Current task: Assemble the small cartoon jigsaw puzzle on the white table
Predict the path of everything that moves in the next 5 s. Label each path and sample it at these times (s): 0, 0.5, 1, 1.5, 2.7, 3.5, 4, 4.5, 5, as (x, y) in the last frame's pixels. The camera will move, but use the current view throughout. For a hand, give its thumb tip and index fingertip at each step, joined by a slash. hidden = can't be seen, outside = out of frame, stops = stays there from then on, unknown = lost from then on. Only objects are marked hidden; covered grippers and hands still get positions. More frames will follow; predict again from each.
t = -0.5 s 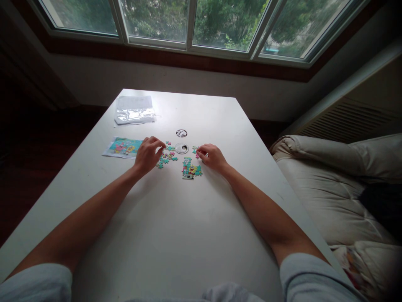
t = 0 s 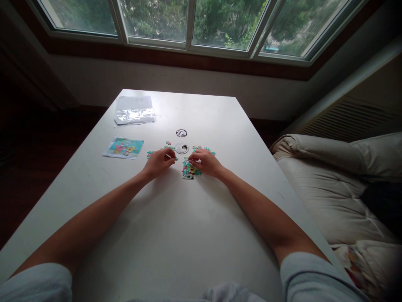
small pink and teal puzzle piece: (175, 159) (179, 161) (180, 166) (181, 167) stops
left hand: (176, 159)/(174, 159) (178, 160)/(180, 159) (179, 164)/(181, 164) (180, 166)/(180, 167) (179, 169)/(181, 171) (178, 172)/(178, 175) (175, 162)/(177, 160) (173, 161)/(175, 158) (173, 161)/(174, 158)
right hand: (191, 161)/(190, 163) (186, 168)/(185, 163) (185, 169)/(184, 163) (185, 169)/(184, 163) (198, 156)/(198, 155) (193, 159)/(192, 157) (196, 157)/(194, 156) (197, 157)/(197, 156) (195, 159)/(194, 157)

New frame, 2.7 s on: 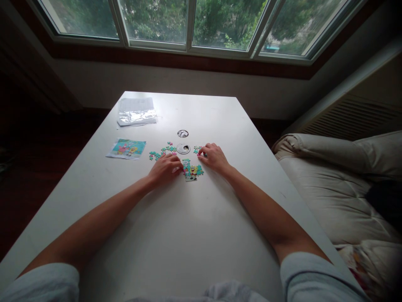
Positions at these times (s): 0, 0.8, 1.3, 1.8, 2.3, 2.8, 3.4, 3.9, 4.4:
small pink puzzle piece: hidden hidden hidden (199, 156) (197, 157) (187, 161) (186, 165) (188, 165) hidden
left hand: (181, 169)/(183, 171) (180, 172)/(180, 175) (177, 163)/(179, 160) (175, 161)/(177, 159) (175, 161)/(176, 158) (175, 161)/(177, 159) (175, 161)/(177, 159) (178, 167)/(183, 167) (180, 168)/(188, 165)
right hand: (200, 156)/(200, 156) (195, 159)/(194, 157) (197, 157)/(196, 156) (199, 157)/(199, 156) (197, 159)/(195, 157) (190, 165)/(184, 161) (189, 165)/(185, 165) (193, 162)/(190, 160) (193, 160)/(192, 158)

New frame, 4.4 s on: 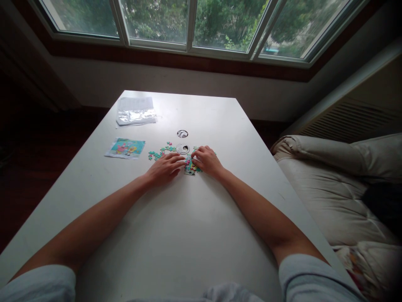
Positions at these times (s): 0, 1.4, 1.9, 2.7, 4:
left hand: (179, 169)/(188, 165) (181, 174)/(187, 170) (180, 174)/(187, 171) (178, 174)/(186, 171) (170, 156)/(172, 154)
right hand: (193, 160)/(192, 158) (193, 160)/(192, 159) (193, 160)/(192, 159) (217, 147)/(214, 148) (201, 156)/(199, 153)

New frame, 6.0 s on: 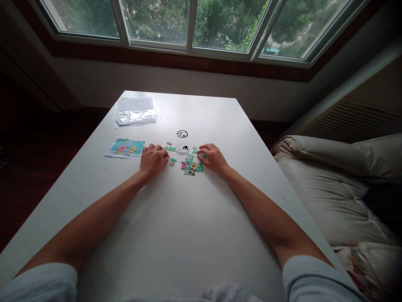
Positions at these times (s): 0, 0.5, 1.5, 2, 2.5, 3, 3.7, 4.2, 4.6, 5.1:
small pink-patterned puzzle piece: (168, 155) (168, 155) (180, 164) (180, 165) (182, 166) (181, 166) (182, 166) (186, 166) stops
left hand: (168, 156)/(168, 156) (168, 157)/(170, 155) (181, 163)/(181, 163) (179, 163)/(181, 163) (180, 164)/(180, 166) (181, 165)/(179, 166) (182, 165)/(180, 166) (166, 154)/(167, 154) (153, 156)/(148, 155) (150, 158)/(150, 157)
right hand: (199, 156)/(196, 155) (197, 157)/(195, 156) (190, 163)/(188, 162) (189, 165)/(187, 163) (190, 166)/(188, 162) (189, 165)/(188, 163) (189, 166)/(187, 162) (191, 166)/(188, 163) (196, 164)/(193, 163) (198, 161)/(194, 158)

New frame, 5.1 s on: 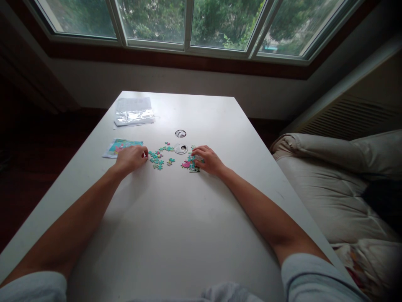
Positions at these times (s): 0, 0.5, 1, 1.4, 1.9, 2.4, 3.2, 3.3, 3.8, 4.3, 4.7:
small teal puzzle piece: (149, 155) (149, 155) (149, 156) (151, 156) (166, 154) (185, 152) (189, 152) (190, 152) (194, 151) stops
left hand: (147, 158)/(147, 157) (146, 159)/(144, 160) (145, 160)/(147, 157) (147, 161)/(151, 158) (163, 155)/(166, 156) (185, 154)/(187, 152) (187, 153)/(187, 153) (187, 154)/(187, 154) (183, 160)/(184, 163) (190, 170)/(194, 168) (195, 178)/(198, 174)
right hand: (196, 161)/(191, 157) (194, 160)/(191, 157) (194, 160)/(191, 158) (194, 160)/(191, 158) (194, 159)/(191, 158) (196, 154)/(194, 155) (192, 155)/(192, 156) (191, 155)/(191, 156) (194, 154)/(191, 149) (196, 153)/(194, 152) (194, 155)/(193, 154)

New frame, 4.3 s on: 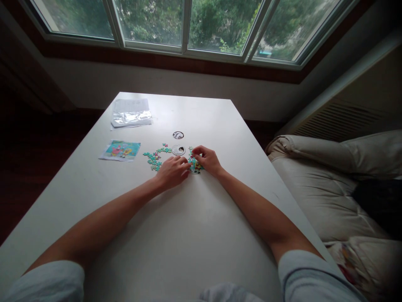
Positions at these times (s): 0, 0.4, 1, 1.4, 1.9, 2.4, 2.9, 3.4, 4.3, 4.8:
left hand: (188, 172)/(191, 169) (193, 180)/(195, 176) (194, 180)/(195, 176) (194, 181)/(193, 180) (195, 181)/(194, 180) (192, 175)/(193, 171) (190, 173)/(192, 167) (189, 168)/(189, 167) (184, 163)/(186, 163) (181, 160)/(184, 161)
right hand: (193, 155)/(192, 153) (192, 157)/(191, 156) (193, 158)/(191, 157) (191, 160)/(189, 159) (190, 160)/(188, 159) (201, 151)/(199, 152) (206, 149)/(204, 150) (200, 156)/(199, 155) (200, 156)/(199, 154) (198, 159)/(198, 159)

